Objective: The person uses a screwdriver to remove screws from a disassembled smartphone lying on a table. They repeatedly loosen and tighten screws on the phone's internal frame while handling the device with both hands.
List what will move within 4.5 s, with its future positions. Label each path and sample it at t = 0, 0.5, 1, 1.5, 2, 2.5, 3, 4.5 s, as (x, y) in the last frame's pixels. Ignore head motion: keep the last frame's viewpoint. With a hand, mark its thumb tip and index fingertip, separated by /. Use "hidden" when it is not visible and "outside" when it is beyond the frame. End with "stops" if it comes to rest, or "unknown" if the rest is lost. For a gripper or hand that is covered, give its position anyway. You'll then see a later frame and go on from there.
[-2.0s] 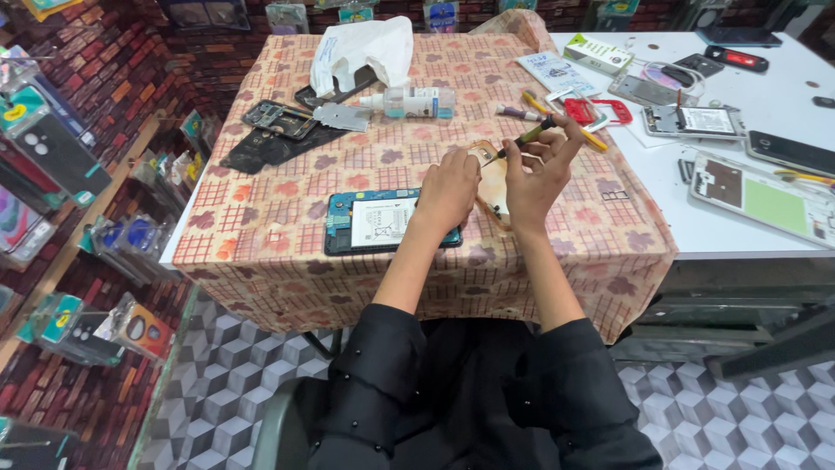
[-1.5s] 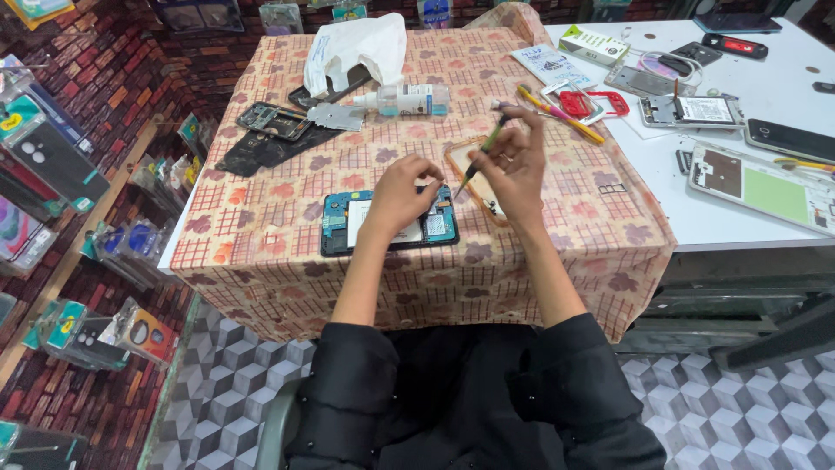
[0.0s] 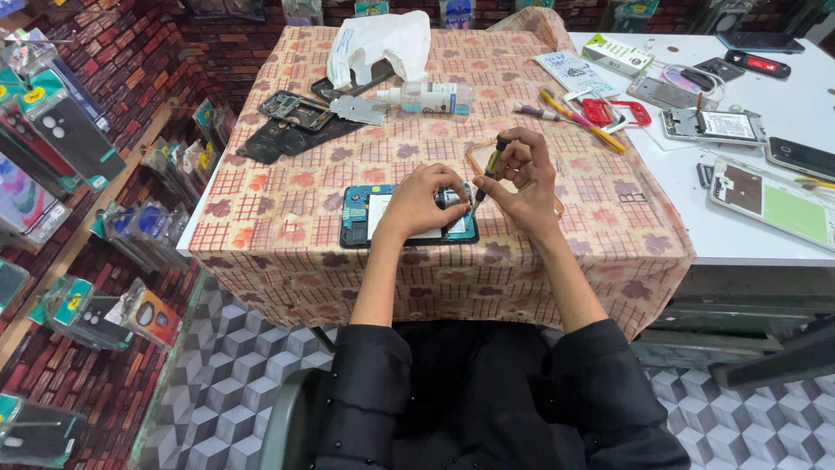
black and green screwdriver: (491, 167) (486, 172) (489, 168) (489, 168) (485, 169) (481, 171) (494, 173) (570, 141)
left hand: (466, 212)/(460, 203) (466, 211)/(461, 201) (466, 212)/(460, 202) (466, 211)/(460, 201) (465, 212)/(460, 201) (464, 211)/(460, 202) (467, 223)/(462, 216) (507, 188)/(502, 180)
right hand: (475, 182)/(503, 136) (476, 190)/(497, 141) (477, 185)/(501, 138) (476, 186)/(500, 137) (474, 191)/(495, 140) (479, 182)/(494, 139) (496, 171)/(507, 138) (564, 137)/(604, 115)

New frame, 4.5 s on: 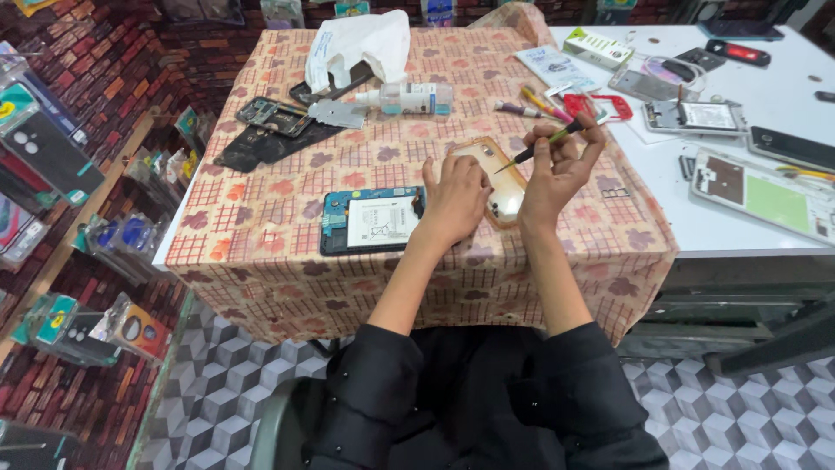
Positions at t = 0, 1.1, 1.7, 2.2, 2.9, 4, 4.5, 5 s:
black and green screwdriver: (544, 144) (449, 175) (322, 169) stops
left hand: (486, 192)/(481, 184) (312, 216)/(316, 205) (317, 214)/(317, 208) (321, 213)/(319, 208) (322, 214)/(321, 208) (313, 216)/(315, 211) (299, 221)/(317, 215) (313, 217)/(317, 215)
right hand: (538, 139)/(576, 117) (446, 190)/(462, 144) (315, 183)/(322, 136) (314, 188)/(317, 143) (315, 190)/(319, 146) (317, 194)/(325, 146) stops

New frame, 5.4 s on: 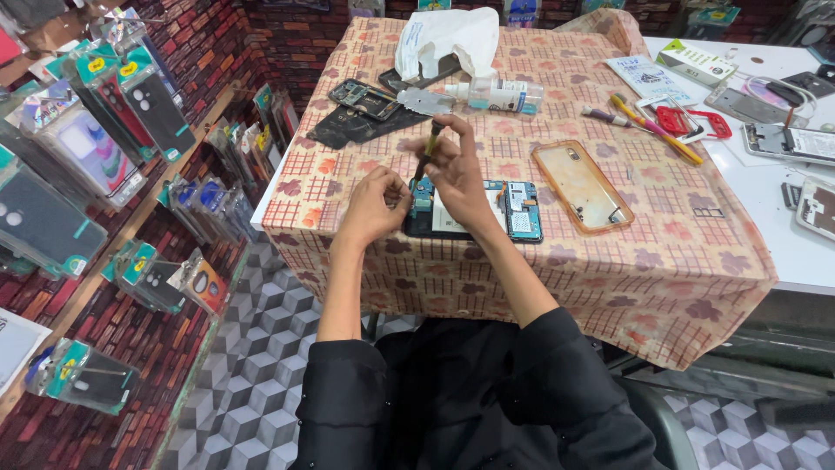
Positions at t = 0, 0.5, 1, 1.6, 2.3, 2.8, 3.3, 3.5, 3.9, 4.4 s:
black and green screwdriver: (427, 153) (450, 145) (441, 147) (443, 147) (439, 147) (447, 145) (452, 140) (453, 141) (455, 142) (518, 123)
left hand: (406, 198)/(402, 196) (402, 190)/(399, 187) (409, 197)/(405, 194) (399, 188)/(395, 185) (408, 172)/(408, 166) (593, 166)/(602, 162) (581, 168)/(591, 159) (512, 126)/(516, 96) (400, 147)/(400, 128) (444, 170)/(434, 171)
right hand: (419, 171)/(437, 119) (444, 154)/(471, 110) (438, 161)/(459, 111) (437, 159)/(459, 113) (434, 163)/(453, 116) (436, 157)/(466, 113) (440, 158)/(468, 112) (436, 156)/(468, 112) (441, 149)/(481, 110) (507, 126)/(552, 92)

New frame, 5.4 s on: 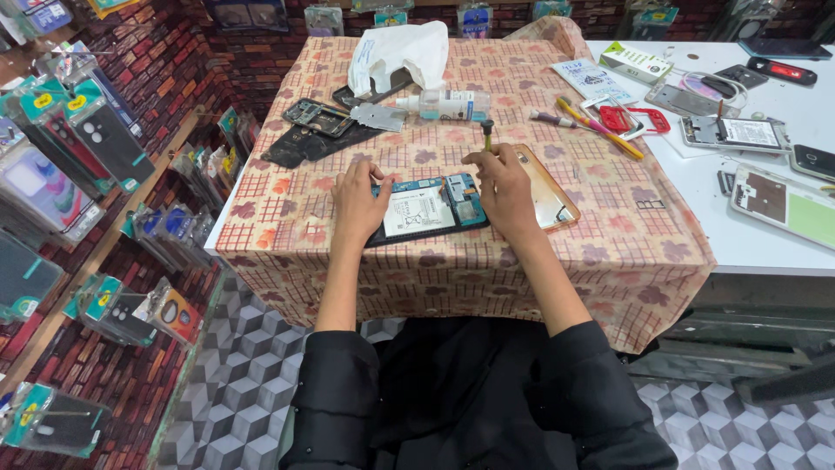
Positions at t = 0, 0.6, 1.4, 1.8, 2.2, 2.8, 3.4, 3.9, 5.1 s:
black and green screwdriver: (488, 146) (466, 158) (444, 177) (450, 175) (459, 158) (487, 140) (500, 145) stops
left hand: (392, 180)/(377, 177) (398, 191)/(394, 188) (431, 193)/(424, 189) (429, 188)/(425, 183) (421, 172)/(417, 159) (414, 177)/(418, 159) (424, 190)/(412, 171) (438, 196)/(408, 185) (444, 207)/(411, 194)
right hand: (484, 169)/(469, 159) (455, 197)/(455, 158) (454, 193)/(438, 164) (458, 192)/(443, 162) (465, 177)/(464, 147) (484, 161)/(488, 132) (491, 171)/(498, 139) (495, 174)/(501, 142) (497, 173)/(498, 143)

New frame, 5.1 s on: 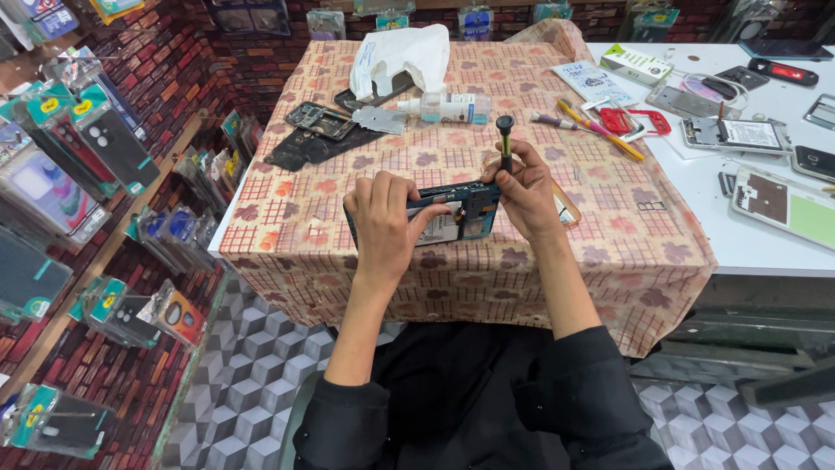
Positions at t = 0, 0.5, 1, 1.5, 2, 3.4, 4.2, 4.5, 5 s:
black and green screwdriver: (505, 151) (503, 150) (499, 146) (498, 147) (497, 145) (478, 166) (495, 157) (502, 154) (506, 156)
left hand: (448, 209)/(414, 196) (447, 208)/(413, 192) (483, 223)/(471, 180) (486, 220)/(491, 167) (483, 220)/(487, 172) (476, 242)/(471, 199) (478, 236)/(463, 183) (480, 239)/(446, 159) (475, 222)/(441, 157)
right hand: (501, 175)/(501, 145) (501, 173)/(500, 146) (497, 172)/(492, 144) (497, 170)/(492, 143) (496, 170)/(491, 143) (477, 179)/(473, 166) (485, 163)/(486, 166) (482, 164)/(490, 164) (481, 187)/(495, 165)

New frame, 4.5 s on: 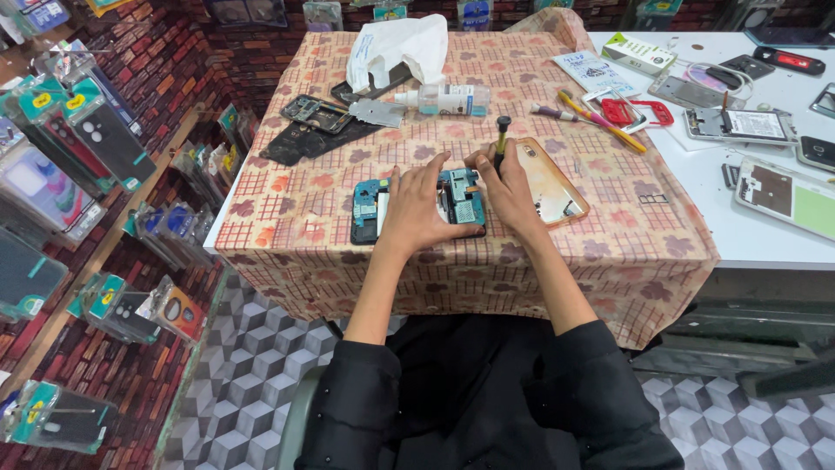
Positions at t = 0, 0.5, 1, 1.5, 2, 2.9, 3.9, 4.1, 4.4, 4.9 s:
black and green screwdriver: (500, 148) (504, 149) (485, 154) (476, 155) (477, 157) (475, 157) (464, 166) (456, 169) (459, 167) (466, 167)
left hand: (478, 233)/(444, 153) (473, 217)/(439, 151) (384, 167)/(382, 164) (417, 179)/(410, 179) (410, 183)/(394, 181) (401, 181)/(390, 184) (404, 183)/(392, 184) (403, 182)/(392, 184) (404, 183)/(392, 184) (397, 182)/(386, 177)
right hand: (480, 157)/(488, 157) (479, 181)/(493, 159) (473, 188)/(480, 164) (472, 186)/(477, 164) (474, 187)/(477, 165) (469, 190)/(474, 159) (466, 179)/(471, 166) (472, 181)/(467, 174) (474, 180)/(470, 171) (458, 187)/(470, 172)

